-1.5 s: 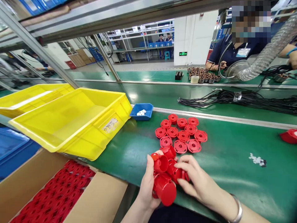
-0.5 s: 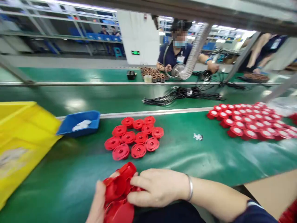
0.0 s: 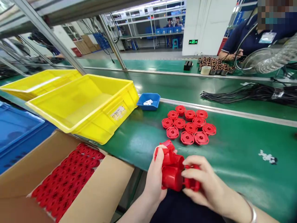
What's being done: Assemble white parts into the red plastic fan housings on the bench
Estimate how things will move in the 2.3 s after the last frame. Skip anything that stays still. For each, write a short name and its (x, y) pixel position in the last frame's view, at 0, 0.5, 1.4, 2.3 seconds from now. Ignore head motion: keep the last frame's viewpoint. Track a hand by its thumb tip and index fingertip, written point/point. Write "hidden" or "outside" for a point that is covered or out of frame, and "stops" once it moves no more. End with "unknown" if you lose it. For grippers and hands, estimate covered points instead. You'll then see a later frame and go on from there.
bunch of red fan housings: (169, 166) (165, 157) (151, 141) (155, 123)
stack of red fan housings: (192, 177) (183, 175) (194, 167) (188, 168)
left hand: (160, 147)/(169, 148) (159, 149)/(161, 148) (160, 137)/(154, 135) (161, 135)/(159, 117)
right hand: (187, 184)/(182, 172) (177, 186)/(173, 174) (186, 173)/(185, 162) (181, 172)/(180, 164)

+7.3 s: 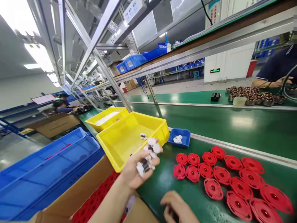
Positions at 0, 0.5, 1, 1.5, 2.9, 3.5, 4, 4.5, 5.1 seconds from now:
handful of white gears with black shafts: (148, 158) outside outside outside outside outside outside outside outside
white gear with black shaft: hidden (244, 220) (270, 212) (296, 196) (277, 195) stops
white gear with black shaft: hidden hidden hidden hidden hidden hidden hidden outside (249, 205)
left hand: (151, 149)/(156, 140) (239, 214)/(237, 206) (231, 193)/(253, 211) (248, 222)/outside outside (240, 220)/outside outside/(250, 219) outside outside
right hand: (170, 205)/(164, 196) outside/(235, 210) (275, 213)/(259, 199) (292, 199)/(284, 192) (280, 195)/(266, 177) (264, 206)/(249, 183) outside/(232, 220) outside (257, 208)/(251, 208)

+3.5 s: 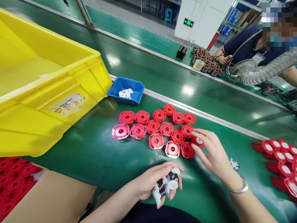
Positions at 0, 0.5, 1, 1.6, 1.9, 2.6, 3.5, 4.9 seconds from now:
handful of white gears with black shafts: (166, 185) (167, 183) (168, 188) (166, 186) (167, 185) (166, 181) (166, 182) (163, 179)
white gear with black shaft: hidden hidden (172, 181) (186, 157) (201, 128) (192, 115) (192, 114) (188, 118)
left hand: (173, 166)/(183, 171) (177, 182)/(179, 160) (180, 200)/(180, 177) (180, 186)/(178, 176) (178, 180)/(178, 175) (175, 180)/(178, 172) (175, 183)/(181, 173) (174, 182)/(173, 166)
right hand: (191, 150)/(188, 137) (176, 190)/(167, 168) (172, 190)/(168, 184) (189, 156)/(184, 156) (197, 130)/(198, 126) (190, 118)/(188, 114) (191, 117)/(191, 112) (175, 175)/(173, 173)

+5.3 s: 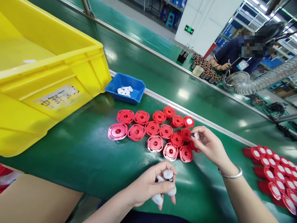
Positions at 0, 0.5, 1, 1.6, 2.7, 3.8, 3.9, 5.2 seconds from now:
handful of white gears with black shafts: (165, 185) (165, 186) (165, 184) (161, 185) (158, 187) (156, 185) (156, 186) (156, 198)
white gear with black shaft: (196, 135) (191, 133) (189, 132) stops
white gear with black shaft: hidden hidden (179, 189) (194, 154) (188, 153) stops
white gear with black shaft: hidden hidden hidden hidden (176, 178) (182, 139) stops
left hand: (177, 187)/(176, 177) (175, 183)/(178, 176) (178, 187)/(173, 178) (177, 179)/(176, 173) (172, 177)/(174, 171) (172, 172)/(172, 168) (172, 173)/(172, 169) (159, 171)/(177, 166)
right hand: (193, 139)/(192, 135) (189, 135)/(187, 130) (171, 209)/(173, 178) (192, 157)/(187, 148) (175, 188)/(167, 177) (179, 143)/(175, 133) (179, 146)/(175, 133) (166, 203)/(158, 187)

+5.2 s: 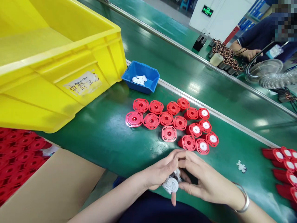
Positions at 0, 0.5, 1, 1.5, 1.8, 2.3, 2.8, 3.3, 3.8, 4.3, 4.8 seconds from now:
handful of white gears with black shafts: (172, 182) (172, 174) (166, 169) (169, 165) (170, 164) (166, 160) (165, 156) (166, 158) (167, 156) (163, 152) (162, 154)
white gear with black shaft: hidden (182, 174) (207, 124) (197, 110) (192, 112) stops
white gear with black shaft: hidden hidden hidden hidden hidden (175, 159) (183, 151) (190, 100) (187, 99) (183, 102) (183, 102)
white gear with black shaft: hidden hidden hidden hidden hidden hidden hidden hidden hidden (173, 158) (186, 122)
left hand: (176, 158)/(192, 156) (189, 189)/(191, 155) (179, 162)/(178, 168) (179, 173)/(180, 164) (179, 166)/(179, 161) (180, 171)/(175, 159) (178, 164)/(171, 157) (178, 161)/(173, 157) (178, 159)/(173, 156) (173, 154)/(173, 149) (174, 156)/(173, 157)
right hand: (180, 188)/(173, 173) (182, 185)/(176, 174) (203, 129)/(200, 125) (194, 112)/(190, 108) (195, 116)/(192, 104) (176, 165)/(171, 159) (183, 155)/(178, 150) (187, 103)/(185, 99) (184, 102)/(182, 98) (172, 169)/(165, 136) (181, 125)/(178, 122)

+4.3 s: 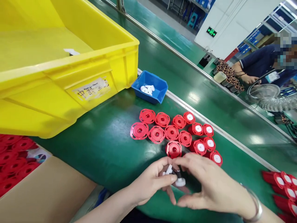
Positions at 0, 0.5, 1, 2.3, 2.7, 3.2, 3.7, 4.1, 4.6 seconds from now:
white gear with black shaft: (180, 181) (196, 141) (184, 119) (180, 121) stops
white gear with black shaft: hidden hidden hidden (199, 188) (206, 160) (199, 164) (193, 163) stops
white gear with black shaft: hidden hidden hidden (172, 200) (175, 195) (173, 191) (171, 196) (195, 137) (190, 137)
left hand: (181, 178)/(180, 170) (182, 180)/(179, 179) (183, 183)/(185, 175) (183, 201)/(191, 179) (183, 191)/(188, 179) (182, 181)/(185, 179) (175, 172)/(187, 169) (174, 173)/(188, 177) (174, 172)/(188, 176)
right hand: (180, 197)/(174, 157) (190, 145)/(188, 141) (182, 121)/(178, 116) (200, 189)/(193, 181) (203, 163)/(201, 155) (197, 166)/(192, 156) (173, 202)/(164, 188) (192, 141)/(191, 133) (188, 140)/(186, 133)

